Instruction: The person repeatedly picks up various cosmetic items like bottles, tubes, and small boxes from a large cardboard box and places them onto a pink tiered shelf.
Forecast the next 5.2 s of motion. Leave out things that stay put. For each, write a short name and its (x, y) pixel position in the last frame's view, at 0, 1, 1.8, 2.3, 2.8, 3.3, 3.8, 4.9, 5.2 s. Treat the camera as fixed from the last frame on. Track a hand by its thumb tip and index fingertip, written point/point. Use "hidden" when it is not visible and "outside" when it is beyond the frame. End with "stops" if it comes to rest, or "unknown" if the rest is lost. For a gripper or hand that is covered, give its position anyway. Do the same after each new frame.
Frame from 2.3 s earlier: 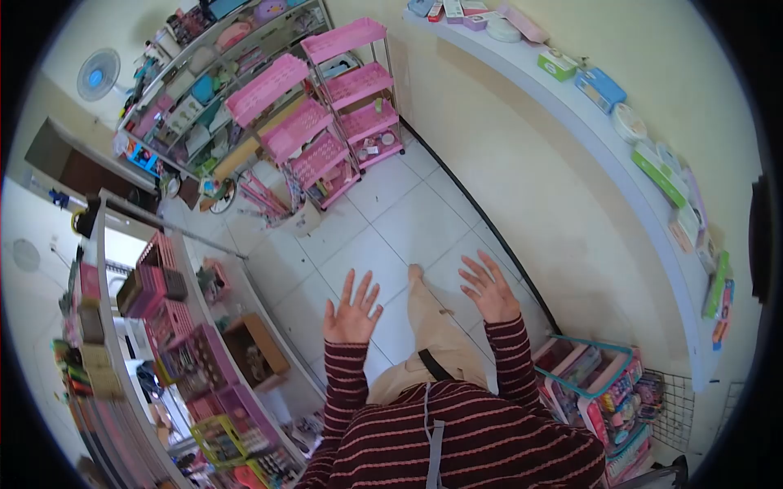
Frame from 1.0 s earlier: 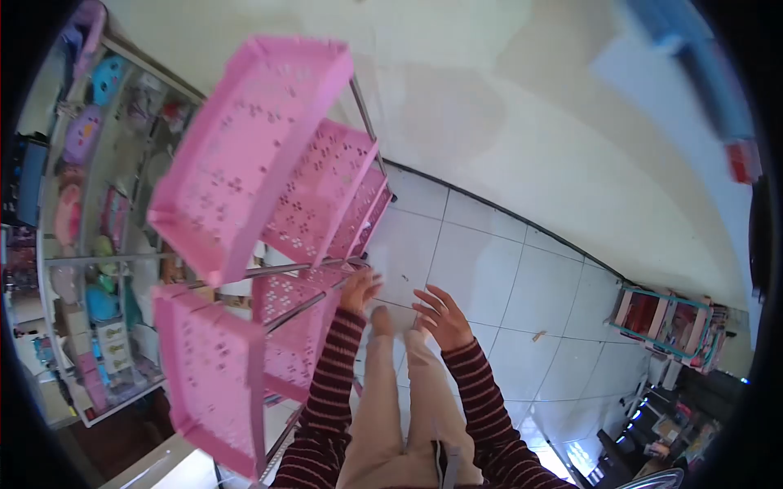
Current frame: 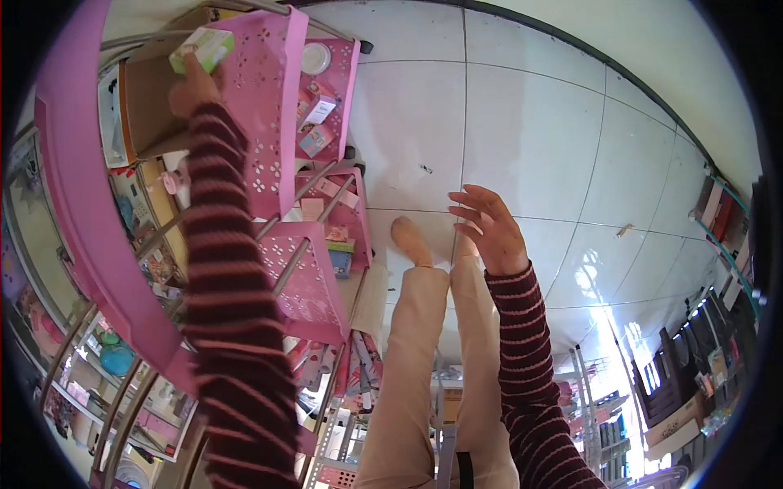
green and white box: (202, 50) (495, 195) (549, 474) outside (607, 488) (662, 433) (657, 437) (670, 439) (680, 426)
pink box with blue side: hidden (319, 136) (511, 401) outside (626, 481) (679, 429) (674, 427) (696, 421) (699, 412)
left hand: (203, 42)/(208, 65) (326, 146)/(310, 132) outside unknown
right hand: (487, 215)/(472, 186) (500, 184)/(502, 164) outside unknown

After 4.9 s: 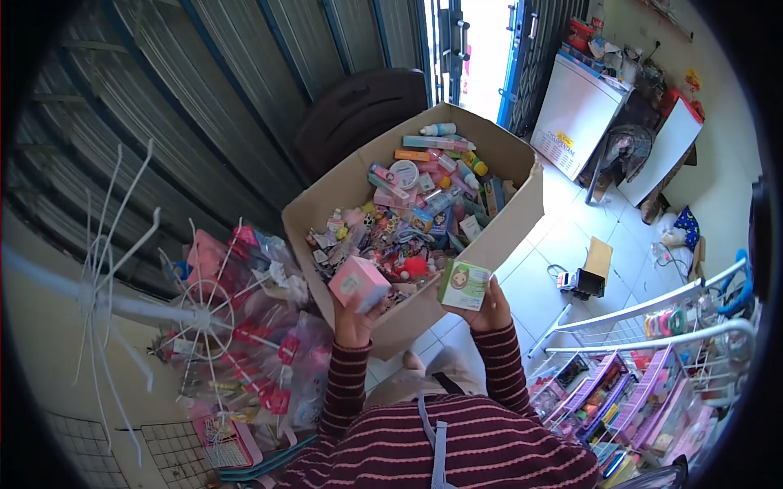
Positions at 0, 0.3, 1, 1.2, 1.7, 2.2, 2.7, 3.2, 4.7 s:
green and white box: (465, 286) (417, 233) (358, 210) (358, 210) hidden hidden hidden hidden hidden
pink box with blue side: (358, 285) (349, 263) (337, 231) (337, 231) hidden hidden hidden hidden hidden
left hand: (357, 296)/(354, 278) (344, 252)/(339, 247) (329, 354)/(331, 316) (341, 481)/(321, 433) outside unknown
right hand: (495, 274)/(461, 265) (425, 202)/(409, 200) (360, 287)/(332, 278) (364, 412)/(318, 399) outside outside unknown

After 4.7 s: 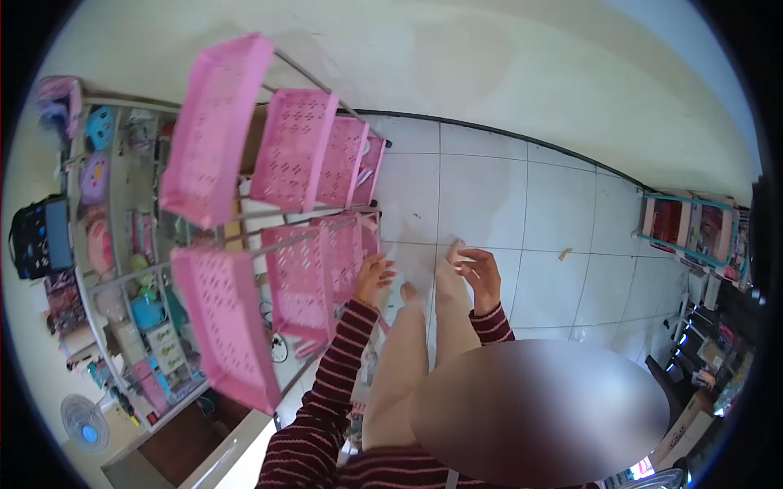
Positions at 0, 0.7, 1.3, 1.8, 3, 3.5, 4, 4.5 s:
long white and lilac box: hidden (363, 177) (374, 190) (492, 259) (710, 361) (710, 387) (714, 388) (701, 423)
slim pink and blue box: hidden (370, 163) (390, 175) (545, 265) (679, 389) (687, 415) (689, 409) (684, 433)
left hand: (378, 261)/(383, 257) (365, 183)/(355, 176) (378, 189)/(371, 191) (490, 262)/(483, 256) (711, 355)/(702, 354) (712, 381)/(703, 383) (715, 384)/(710, 385) (701, 422)/(697, 421)
right hand: (463, 269)/(467, 253) (377, 172)/(375, 167) (393, 179)/(397, 176) (561, 253)/(547, 246) (677, 398)/(684, 386) (687, 422)/(692, 411) (688, 415)/(692, 406) (681, 439)/(684, 433)

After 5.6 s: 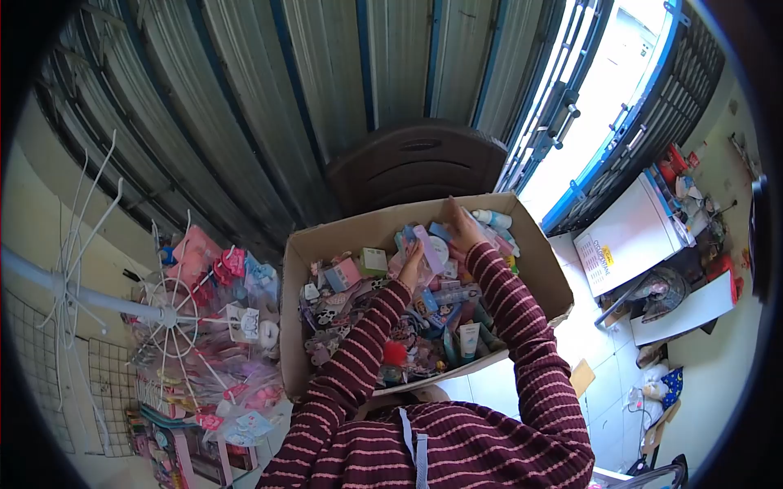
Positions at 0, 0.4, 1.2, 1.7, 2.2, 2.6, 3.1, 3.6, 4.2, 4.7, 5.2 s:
left hand: (419, 240)/(423, 236) (340, 340)/(381, 301) unknown
right hand: (448, 225)/(454, 195) (452, 229)/(449, 199) outside unknown

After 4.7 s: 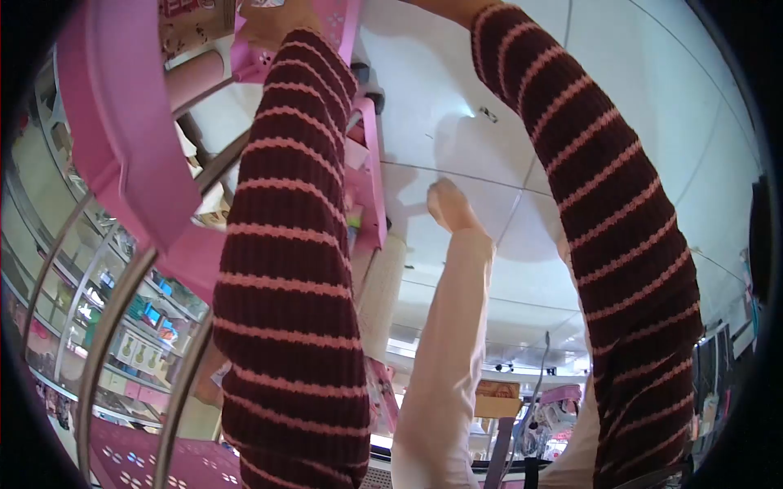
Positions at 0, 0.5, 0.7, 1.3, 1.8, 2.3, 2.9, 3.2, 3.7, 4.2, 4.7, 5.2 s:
round white jar with pink label: hidden hidden outside hidden hidden hidden hidden hidden outside (655, 479) (634, 487) (627, 485)
small pink and white box: hidden hidden outside outside hidden hidden hidden hidden hidden hidden (652, 488) (641, 479)

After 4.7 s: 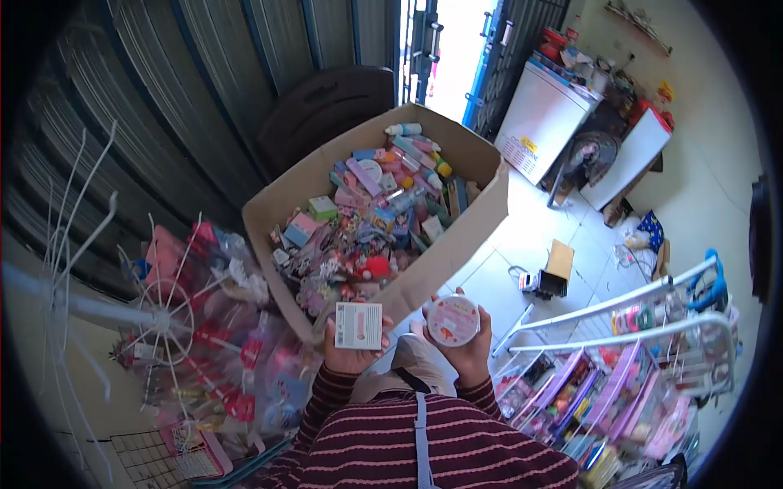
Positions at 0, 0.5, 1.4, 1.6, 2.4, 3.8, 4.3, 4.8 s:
round white jar with pink label: (453, 320) (456, 140) (458, 211) (458, 211) hidden hidden hidden hidden
small pink and white box: (358, 325) (406, 184) (419, 208) (419, 208) hidden hidden hidden hidden
left hand: (324, 318)/(363, 298) (413, 169)/(400, 162) (383, 198)/(374, 192) (331, 357)/(328, 314) outside unknown
right hand: (481, 306)/(457, 290) (461, 123)/(448, 117) (445, 144)/(443, 140) (429, 160)/(419, 153) outside unknown

